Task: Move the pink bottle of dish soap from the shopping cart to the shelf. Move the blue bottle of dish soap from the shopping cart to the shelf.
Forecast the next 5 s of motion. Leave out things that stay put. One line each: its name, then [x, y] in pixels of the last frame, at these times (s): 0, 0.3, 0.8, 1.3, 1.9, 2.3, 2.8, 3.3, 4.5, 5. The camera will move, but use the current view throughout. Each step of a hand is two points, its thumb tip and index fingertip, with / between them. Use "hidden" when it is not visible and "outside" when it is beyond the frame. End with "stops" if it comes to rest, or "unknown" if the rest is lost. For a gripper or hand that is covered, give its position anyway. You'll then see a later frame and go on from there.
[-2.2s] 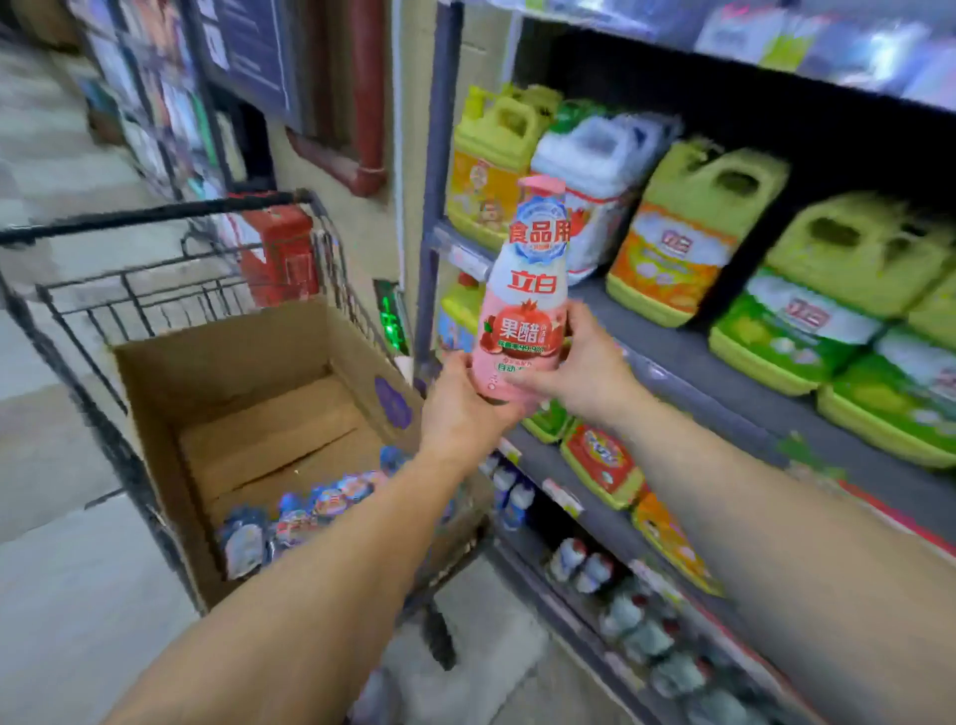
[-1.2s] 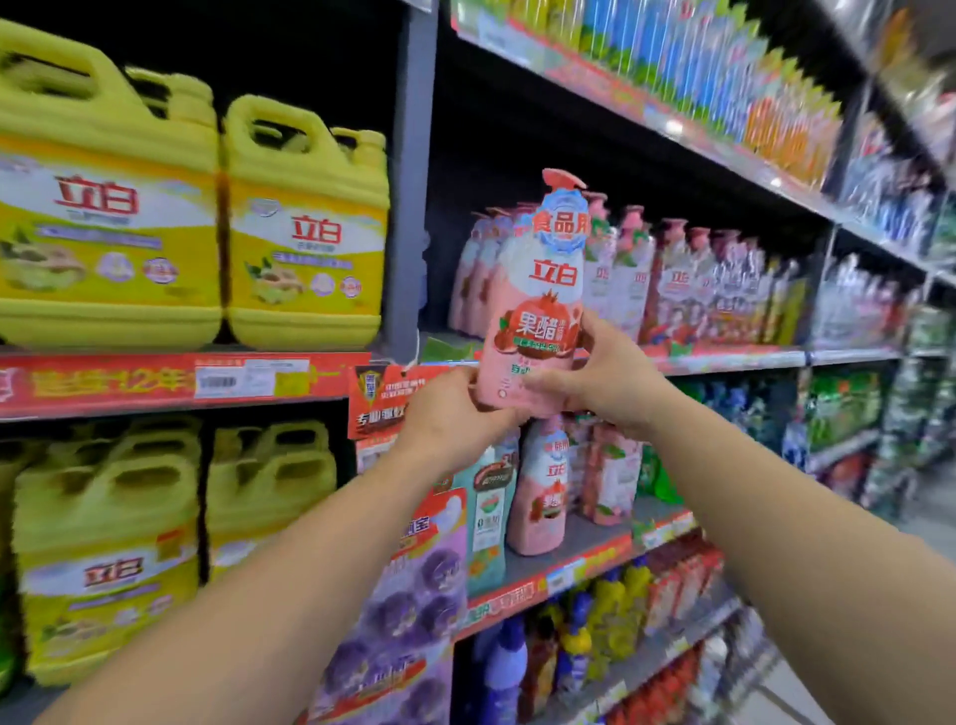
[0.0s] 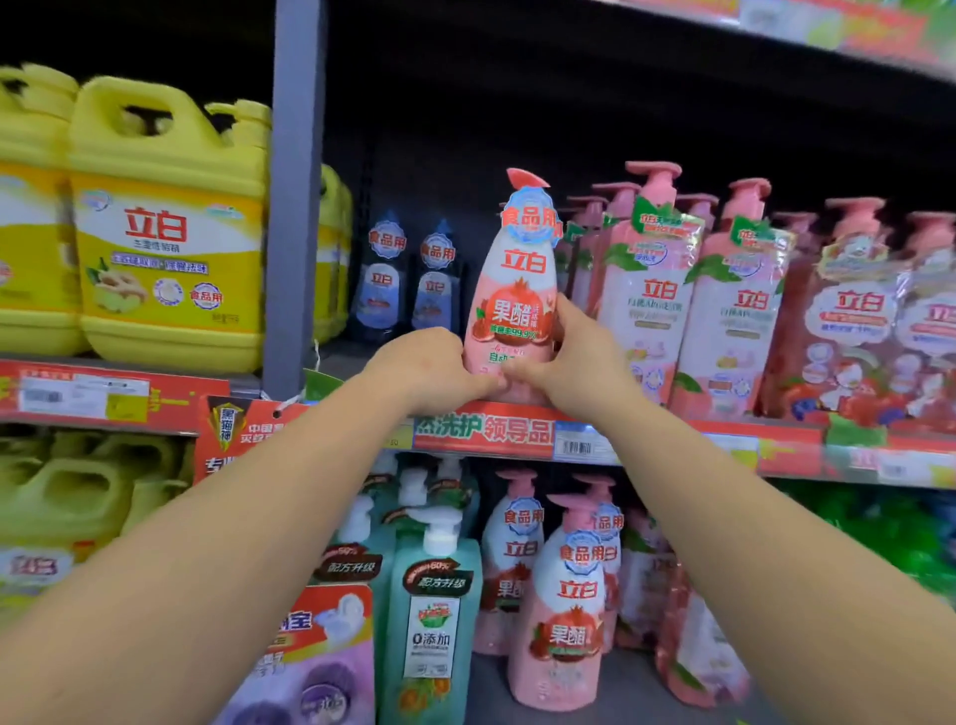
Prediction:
pink dish soap bottle: [514, 294] [529, 296] [531, 292] [538, 285] hidden hidden hidden hidden hidden hidden
left hand: [508, 375]/[457, 387] [527, 374]/[477, 387] [535, 373]/[487, 381] [474, 338]/[447, 316] outside unknown
right hand: [500, 366]/[523, 308] [526, 364]/[561, 307] [532, 364]/[566, 305] [485, 358]/[491, 306] outside unknown

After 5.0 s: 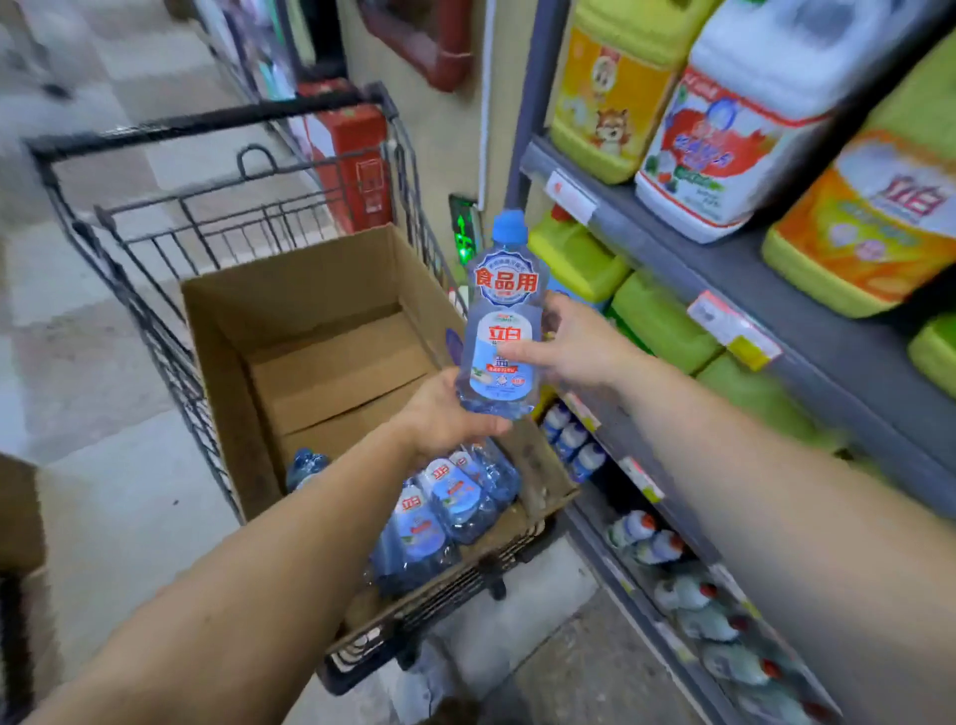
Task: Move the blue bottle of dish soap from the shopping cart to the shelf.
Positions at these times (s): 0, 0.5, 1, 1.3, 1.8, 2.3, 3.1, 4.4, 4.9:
blue dish soap bottle: [503, 321] outside hidden hidden hidden hidden hidden hidden hidden
left hand: [497, 435]/[502, 400] outside unknown
right hand: [502, 355]/[508, 316] outside unknown

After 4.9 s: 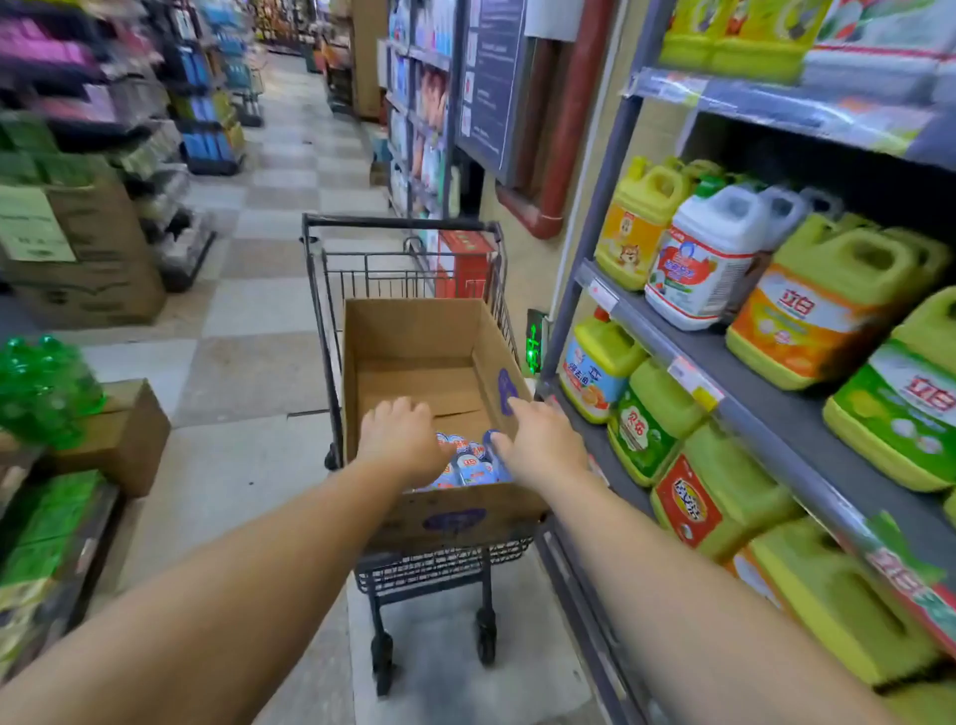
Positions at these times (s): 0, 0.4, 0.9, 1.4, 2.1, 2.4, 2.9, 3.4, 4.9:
blue dish soap bottle: hidden [446, 453] [439, 469] [434, 470] [495, 388] [639, 370] hidden hidden hidden
left hand: [459, 437]/[425, 411] [436, 458]/[408, 445] [449, 497]/[419, 488] [440, 493]/[418, 485] [489, 426]/[486, 400] [610, 438]/[615, 381] outside unknown
right hand: [492, 431]/[511, 402] [491, 438]/[499, 419] [451, 480]/[463, 457] [438, 476]/[447, 460] [492, 400]/[507, 384] [629, 388]/[659, 366] unknown

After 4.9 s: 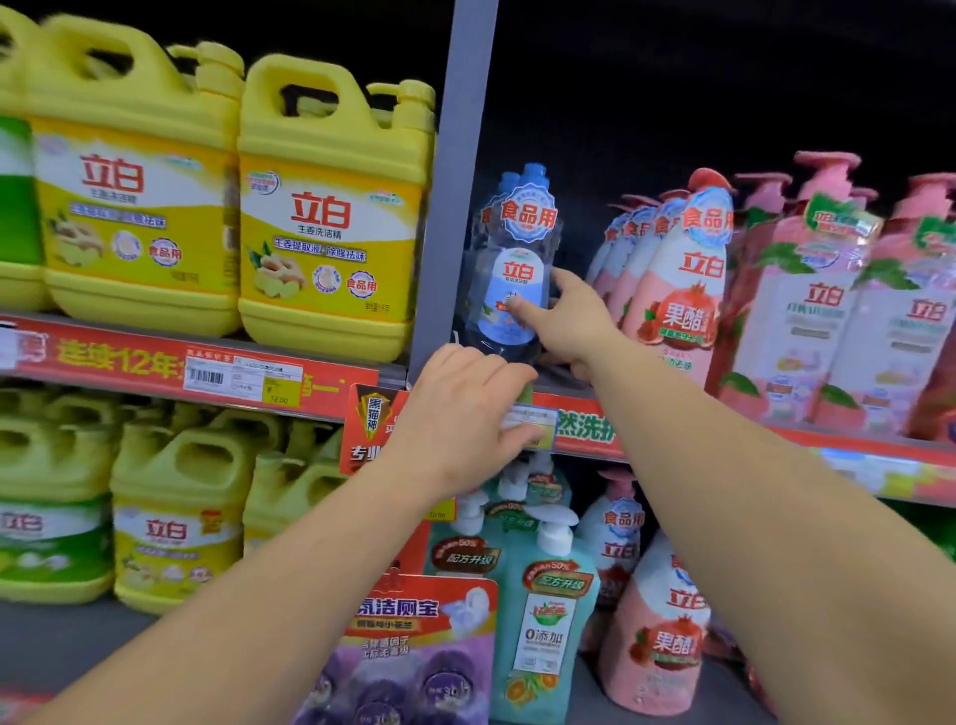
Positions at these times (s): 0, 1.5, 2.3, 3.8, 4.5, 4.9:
blue dish soap bottle: [512, 269] [484, 266] stops
left hand: [543, 426]/[519, 377] [525, 433]/[516, 372] [527, 438]/[519, 371] unknown
right hand: [508, 296]/[530, 276] [483, 305]/[502, 275] [500, 312]/[528, 276] unknown

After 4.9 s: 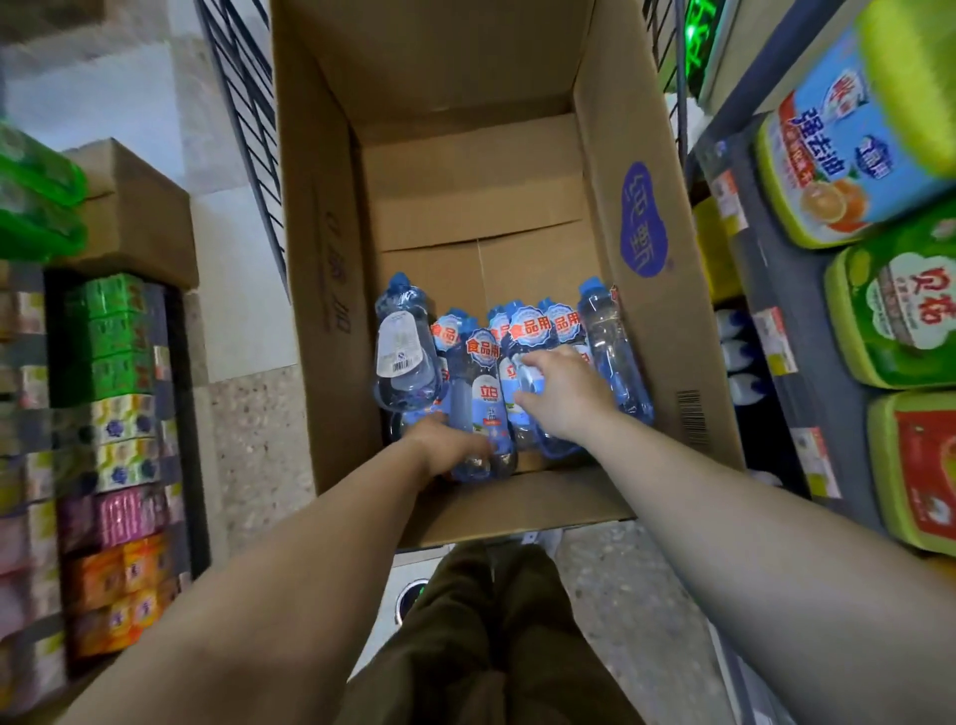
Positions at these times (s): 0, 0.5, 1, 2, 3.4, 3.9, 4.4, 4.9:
blue dish soap bottle: [481, 404] [526, 329] hidden hidden hidden hidden hidden hidden
left hand: [496, 445]/[476, 434] [527, 416]/[522, 371] outside unknown
right hand: [514, 390]/[522, 354] [523, 347]/[524, 322] unknown

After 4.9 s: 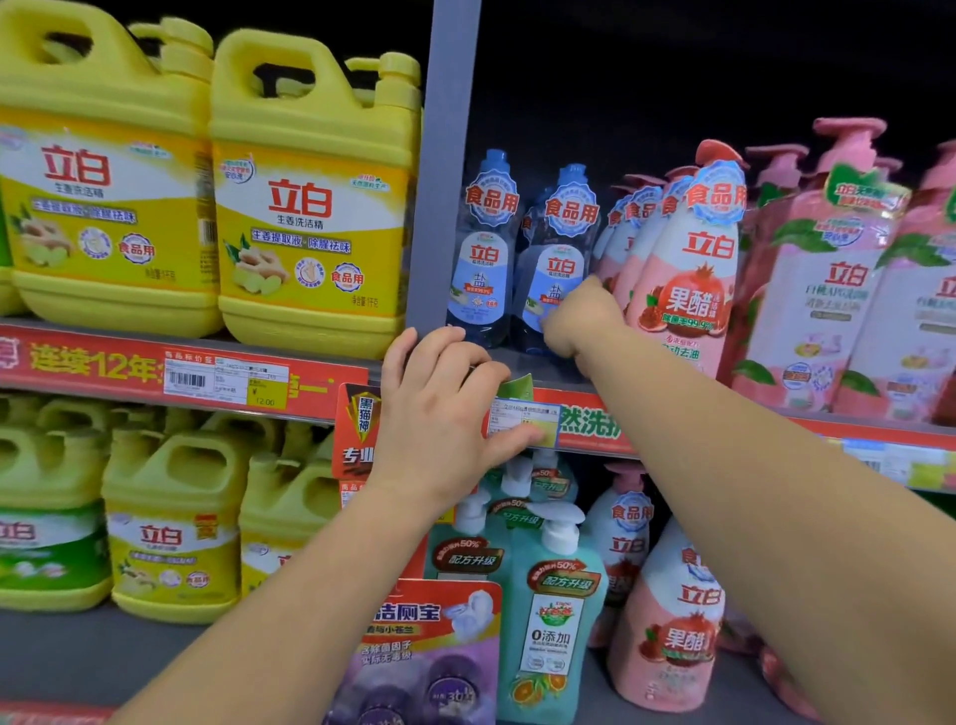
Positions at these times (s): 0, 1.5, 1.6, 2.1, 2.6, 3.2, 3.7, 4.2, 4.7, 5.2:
left hand: [535, 424]/[491, 376] [534, 429]/[487, 380] [541, 428]/[493, 375] outside unknown
right hand: [555, 300]/[562, 287] [506, 339]/[519, 317] [509, 329]/[515, 306] outside unknown

